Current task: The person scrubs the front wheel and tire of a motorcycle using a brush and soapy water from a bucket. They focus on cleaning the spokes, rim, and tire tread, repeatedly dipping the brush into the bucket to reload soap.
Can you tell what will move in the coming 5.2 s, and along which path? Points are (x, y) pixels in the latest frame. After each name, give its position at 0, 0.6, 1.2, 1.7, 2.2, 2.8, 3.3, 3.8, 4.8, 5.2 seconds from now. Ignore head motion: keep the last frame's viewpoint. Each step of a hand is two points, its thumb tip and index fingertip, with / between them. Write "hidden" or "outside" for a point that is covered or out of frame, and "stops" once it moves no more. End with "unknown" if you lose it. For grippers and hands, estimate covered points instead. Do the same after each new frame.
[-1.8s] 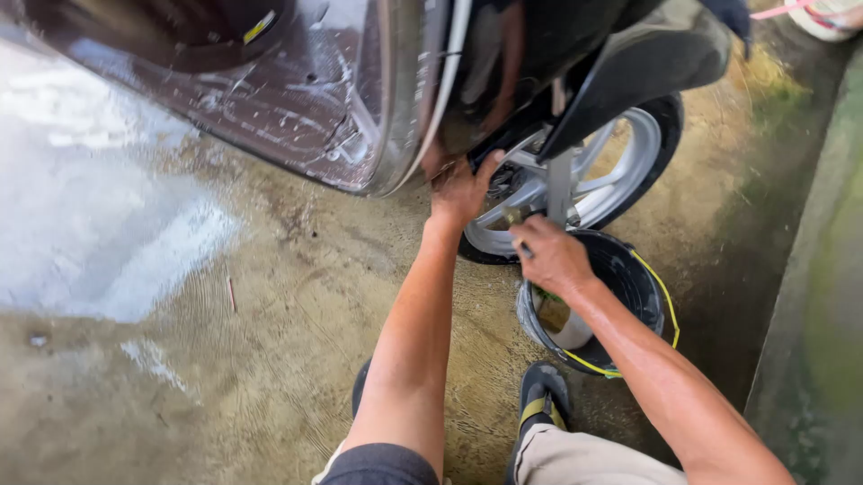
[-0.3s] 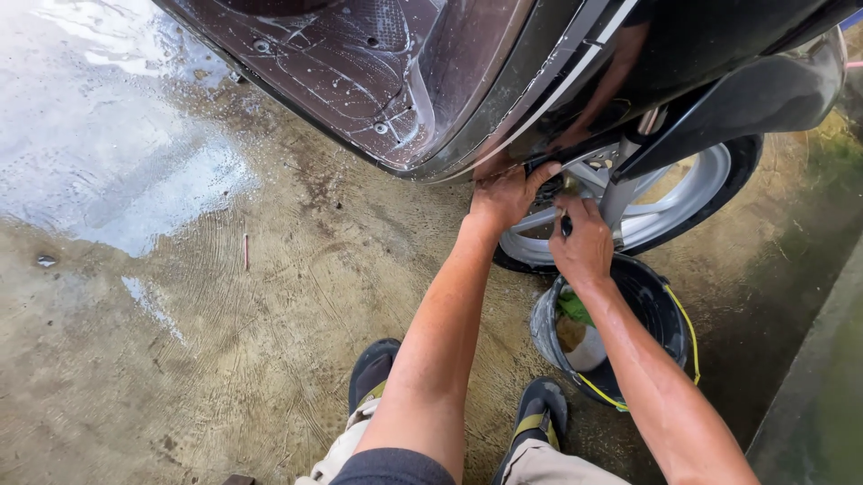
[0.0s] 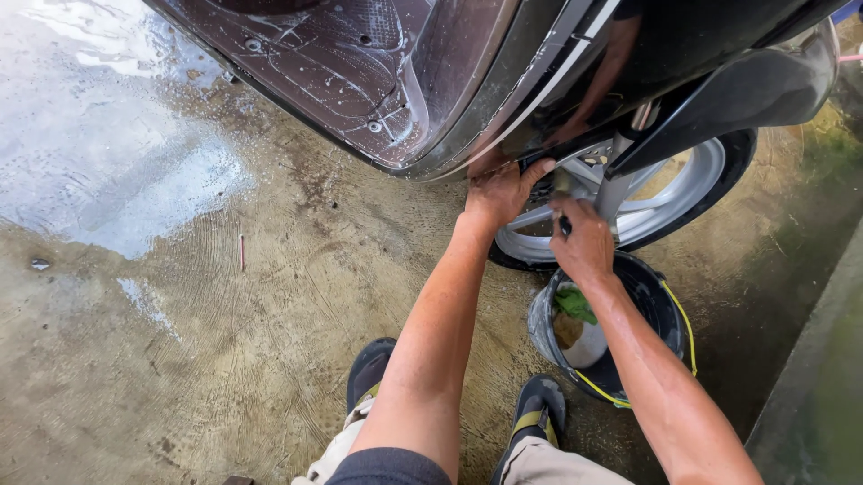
paintbrush with black-tipped wooden handle: (562, 210) (566, 208) (553, 212) (552, 210) (546, 211) (534, 229) (547, 219) (558, 212) (553, 214) (533, 233)
left hand: (556, 161)/(524, 173) (564, 157)/(529, 177) (555, 163)/(525, 173) (556, 166)/(524, 183) (549, 169)/(520, 185) (556, 163)/(522, 180) (554, 165)/(520, 184) (554, 168)/(518, 181) (553, 170)/(516, 187) (548, 172)/(513, 189)
right hand: (555, 217)/(550, 206) (564, 220)/(556, 209) (546, 226)/(544, 215) (547, 231)/(543, 219) (541, 232)/(535, 214) (539, 229)/(528, 220) (544, 239)/(535, 230) (552, 233)/(545, 223) (547, 228)/(546, 218) (533, 236)/(525, 232)

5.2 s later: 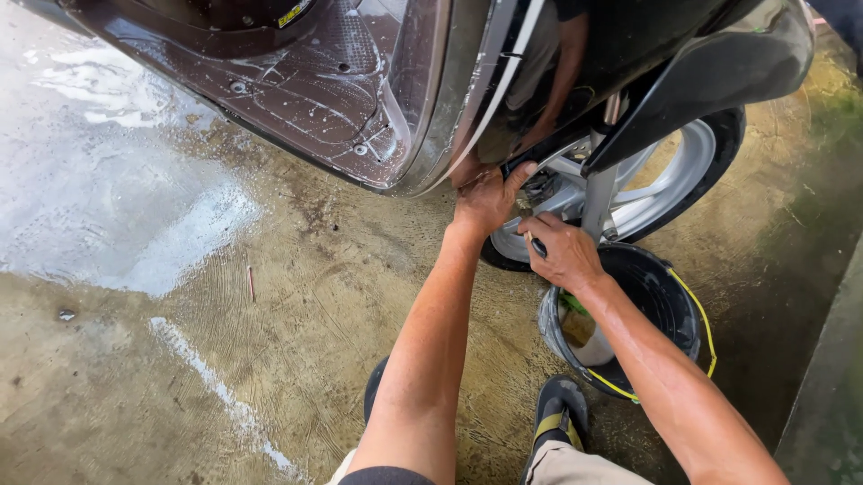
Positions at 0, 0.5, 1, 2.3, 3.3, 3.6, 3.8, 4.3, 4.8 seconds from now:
paintbrush with black-tipped wooden handle: (530, 229) (551, 210) (524, 230) (515, 235) (555, 219) (563, 214) (559, 217) (568, 212) (551, 223)
left hand: (536, 167)/(506, 186) (542, 160)/(510, 184) (536, 165)/(505, 190) (525, 173)/(490, 176) (512, 176)/(470, 146) (497, 178)/(465, 149) stops
right hand: (530, 232)/(522, 229) (547, 229)/(540, 221) (526, 239)/(519, 232) (507, 244)/(502, 236) (550, 209)/(540, 208) (559, 208)/(547, 204) (554, 215)/(544, 210) (568, 204)/(556, 200) (548, 221)/(539, 215)

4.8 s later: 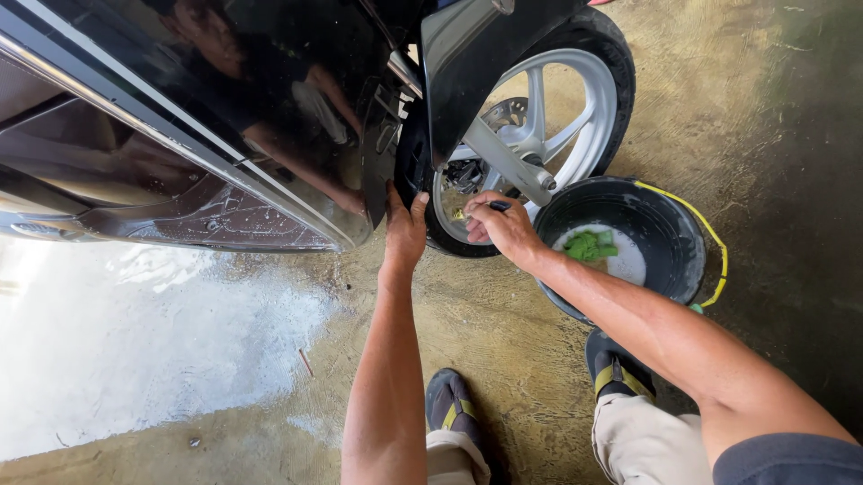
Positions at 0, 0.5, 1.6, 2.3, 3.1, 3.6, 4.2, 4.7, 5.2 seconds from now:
paintbrush with black-tipped wooden handle: (479, 207) (481, 187) (457, 207) (458, 212) (458, 205) (453, 225) (451, 218) (449, 244) (459, 225)
left hand: (425, 198)/(391, 186) (423, 196)/(390, 184) (414, 190)/(385, 174) (414, 194)/(395, 192) (412, 188)/(403, 185) (411, 187)/(404, 185) (406, 188)/(405, 191) (424, 194)/(404, 190) (436, 200)/(404, 186)
right hand: (472, 209)/(466, 206) (478, 183)/(468, 183) (448, 220)/(439, 214) (451, 219)/(441, 215) (455, 216)/(453, 213) (459, 240)/(455, 237) (462, 236)/(453, 235) (457, 250)/(457, 251) (467, 238)/(464, 237)

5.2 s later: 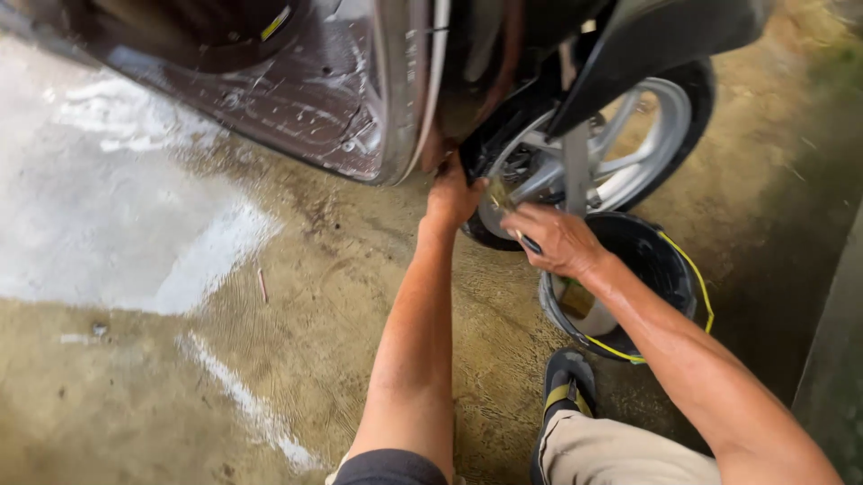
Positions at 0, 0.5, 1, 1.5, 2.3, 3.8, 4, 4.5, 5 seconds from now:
paintbrush with black-tipped wooden handle: (511, 218) (552, 170) (523, 186) (548, 176) (659, 147) (640, 164) (653, 145) (635, 183) (625, 200)
left hand: (485, 185)/(456, 158) (495, 156)/(478, 122) (504, 139)/(513, 122) (510, 133)/(521, 111) (530, 120)/(553, 99) (546, 91)/(557, 82) (572, 59)/(547, 83) (539, 125)/(543, 103) (573, 187)/(555, 159)
right hand: (515, 234)/(511, 231) (543, 175)/(544, 172) (528, 222)/(523, 213) (547, 203)/(546, 191) (663, 138)/(651, 136) (651, 149)/(637, 148) (666, 137)/(650, 132) (638, 173)/(622, 173) (634, 192)/(623, 205)

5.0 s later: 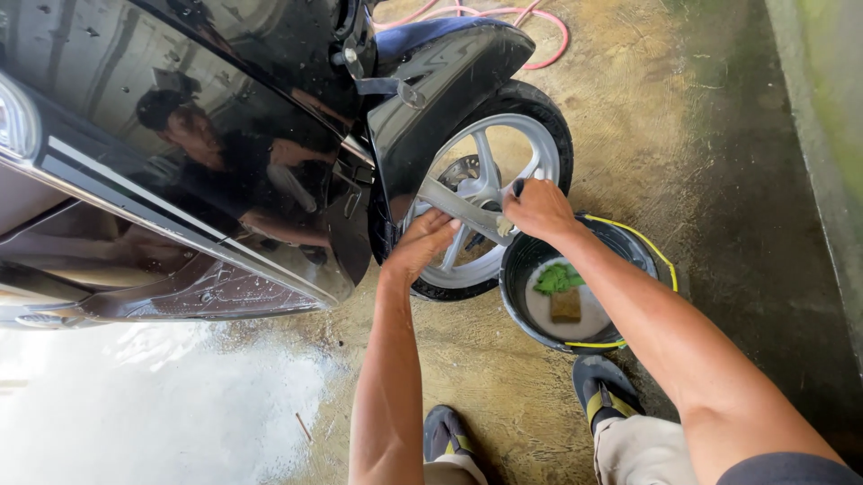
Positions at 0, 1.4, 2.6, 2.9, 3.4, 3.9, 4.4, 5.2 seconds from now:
paintbrush with black-tipped wooden handle: (511, 207) (508, 196) (494, 177) (512, 199) (476, 172) (476, 202) (490, 183) (434, 278)
left hand: (460, 223)/(446, 202) (478, 243)/(472, 218) (454, 211)/(449, 209) (428, 204)/(420, 199) (379, 191)/(399, 191) (381, 189)/(371, 147) (384, 156)/(372, 112) (398, 162)/(383, 113)
right hand: (510, 200)/(516, 211) (497, 190)/(503, 202) (493, 169)/(486, 173) (504, 192)/(501, 193) (474, 166)/(465, 164) (476, 201)/(469, 198) (491, 168)/(482, 170) (444, 288)/(434, 291)

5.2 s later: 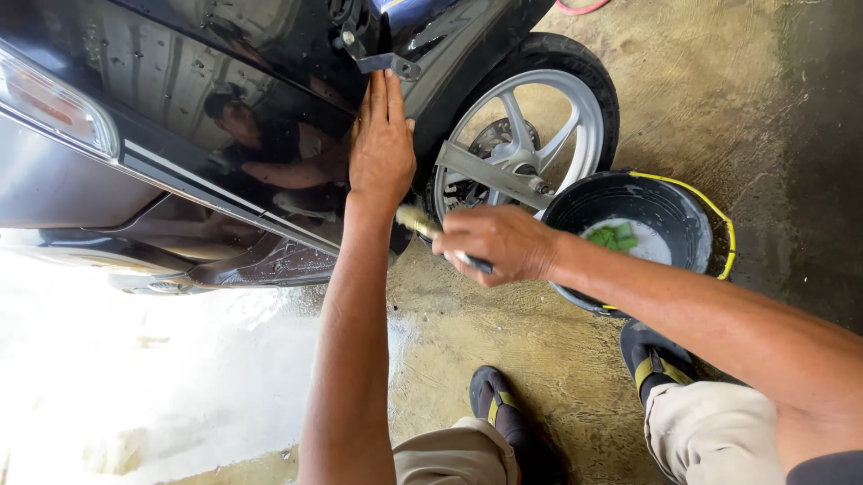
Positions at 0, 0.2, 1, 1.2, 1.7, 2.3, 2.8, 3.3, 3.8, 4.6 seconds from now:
paintbrush with black-tipped wooden handle: (442, 240) (459, 198) (452, 191) (452, 175) (446, 206) (437, 217) (452, 194) (446, 209) (455, 189) (449, 209)
right hand: (453, 249)/(443, 252) (465, 205)/(458, 211) (460, 202)/(452, 210) (464, 187)/(454, 189) (457, 215)/(454, 226) (453, 225)/(448, 233) (468, 202)/(454, 208) (462, 212)/(453, 223) (471, 197)/(459, 206) (460, 217)/(446, 221)

